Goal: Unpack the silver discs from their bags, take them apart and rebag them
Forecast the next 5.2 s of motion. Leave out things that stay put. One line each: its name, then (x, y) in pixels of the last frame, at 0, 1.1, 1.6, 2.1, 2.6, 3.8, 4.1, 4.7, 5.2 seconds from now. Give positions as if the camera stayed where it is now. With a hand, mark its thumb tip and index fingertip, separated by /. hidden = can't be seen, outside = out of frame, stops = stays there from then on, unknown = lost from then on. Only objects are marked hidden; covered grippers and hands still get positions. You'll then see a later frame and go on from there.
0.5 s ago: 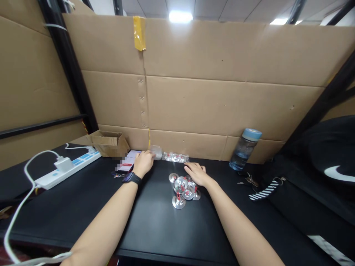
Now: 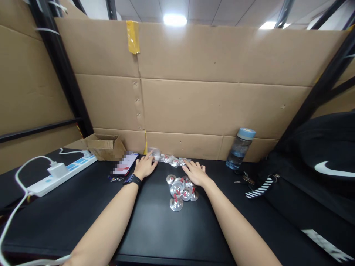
small clear plastic bag: (185, 162) (195, 165) (183, 167) (185, 167) (185, 166) (184, 162) (181, 164) (181, 162) (180, 157)
left hand: (157, 161)/(155, 161) (160, 159)/(161, 158) (182, 171)/(182, 162) (183, 170)/(183, 170) (182, 165)/(184, 164) (179, 166)/(178, 159) (179, 168)/(183, 164) (170, 159)/(176, 153) (181, 169)/(186, 166)
right hand: (184, 167)/(183, 161) (196, 167)/(195, 165) (187, 168)/(186, 167) (190, 164)/(187, 163) (192, 160)/(190, 154) (192, 162)/(192, 160) (186, 168)/(184, 164) (187, 169)/(189, 152) (190, 164)/(186, 153)

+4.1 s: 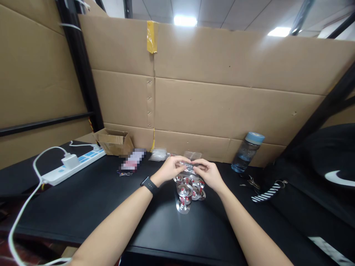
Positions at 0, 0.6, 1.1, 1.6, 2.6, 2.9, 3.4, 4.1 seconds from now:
small clear plastic bag: (190, 163) (189, 162) (189, 157) (159, 149) (161, 151) (160, 151) hidden hidden
small clear plastic bag: (182, 162) (182, 162) (182, 162) (182, 162) (182, 162) (186, 163) (195, 165) (190, 166)
left hand: (188, 168)/(191, 163) (179, 158)/(185, 153) (190, 169)/(195, 166) (161, 155)/(164, 154) (166, 161)/(164, 159) (165, 160)/(165, 153) (165, 159)/(166, 153) (187, 165)/(187, 161)
right hand: (194, 168)/(192, 164) (195, 169)/(197, 152) (200, 164)/(195, 153) (201, 168)/(196, 161) (187, 170)/(182, 167) (191, 168)/(187, 163) (196, 171)/(195, 165) (193, 172)/(194, 163)

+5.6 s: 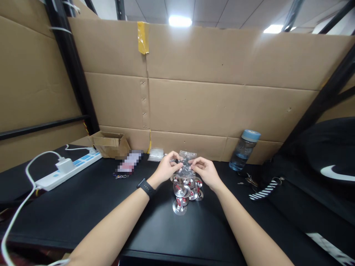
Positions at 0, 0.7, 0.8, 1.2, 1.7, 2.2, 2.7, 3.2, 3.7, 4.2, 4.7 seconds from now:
small clear plastic bag: (186, 162) (187, 167) (187, 165) (186, 157) (157, 153) (158, 153) (158, 152) (158, 152) hidden hidden hidden
small clear plastic bag: (170, 158) (170, 158) (170, 158) (170, 158) (170, 158) (170, 158) (170, 158) (170, 158) (170, 158) (174, 162) (176, 163)
left hand: (184, 165)/(181, 160) (187, 185)/(189, 165) (189, 185)/(191, 167) (184, 168)/(191, 166) (154, 161)/(158, 158) (158, 160)/(161, 160) (156, 159)/(161, 151) (156, 160)/(162, 150) (164, 160)/(168, 157) (173, 166)/(176, 161) (173, 158)/(177, 156)
right hand: (191, 167)/(193, 165) (192, 168)/(193, 154) (191, 168)/(193, 153) (193, 164)/(196, 153) (198, 161)/(200, 154) (197, 162)/(197, 157) (198, 161)/(198, 156) (198, 162)/(198, 157) (199, 162)/(198, 158) (199, 163)/(198, 159) (193, 165)/(192, 161)

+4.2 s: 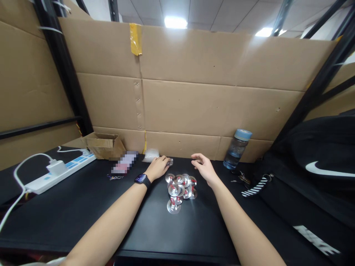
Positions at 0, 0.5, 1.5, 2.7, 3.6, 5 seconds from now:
small clear plastic bag: (169, 162) (170, 163) (182, 166) (184, 162) (184, 161) (153, 153)
left hand: (168, 166)/(171, 161) (168, 158)/(172, 156) (181, 165)/(181, 164) (179, 164)/(179, 151) (183, 173)/(187, 169) (154, 164)/(155, 160)
right hand: (193, 162)/(192, 158) (187, 165)/(186, 161) (187, 172)/(186, 166) (189, 163)/(189, 153) (191, 161)/(190, 158) (187, 174)/(182, 172)

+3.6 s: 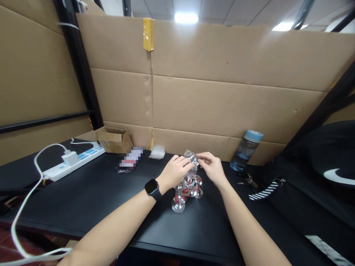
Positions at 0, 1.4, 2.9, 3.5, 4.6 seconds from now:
small clear plastic bag: (190, 160) (159, 150) hidden hidden hidden
silver disc: hidden (190, 177) (186, 168) (205, 173) hidden
left hand: (189, 171)/(194, 168) (160, 161)/(161, 157) (189, 169)/(181, 159) (170, 168)/(173, 166) (189, 170)/(187, 166)
right hand: (198, 160)/(196, 157) (193, 172)/(188, 170) (186, 170)/(187, 164) (205, 179)/(201, 173) (193, 180)/(188, 165)

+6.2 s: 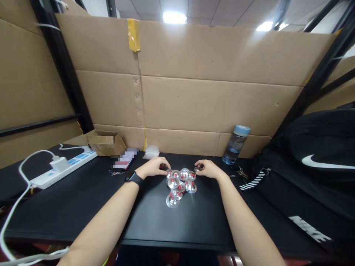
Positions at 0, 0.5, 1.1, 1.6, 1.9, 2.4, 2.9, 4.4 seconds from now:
silver disc: (169, 174) (172, 166) (179, 165) (180, 159) (179, 161) (184, 157) (198, 170) hidden
small red insert: hidden hidden hidden (183, 160) (182, 162) (174, 160) (162, 168) hidden
left hand: (168, 174)/(170, 170) (172, 163)/(174, 165) (179, 162)/(181, 163) (181, 162)/(177, 154) (179, 164)/(175, 156) (171, 161)/(172, 157) (160, 167)/(163, 167) (179, 162)/(176, 154)
right hand: (197, 173)/(195, 166) (190, 166)/(188, 161) (178, 172)/(178, 166) (179, 167)/(183, 156) (179, 170)/(181, 156) (184, 164)/(186, 152) (200, 175)/(197, 167) (180, 166)/(183, 157)

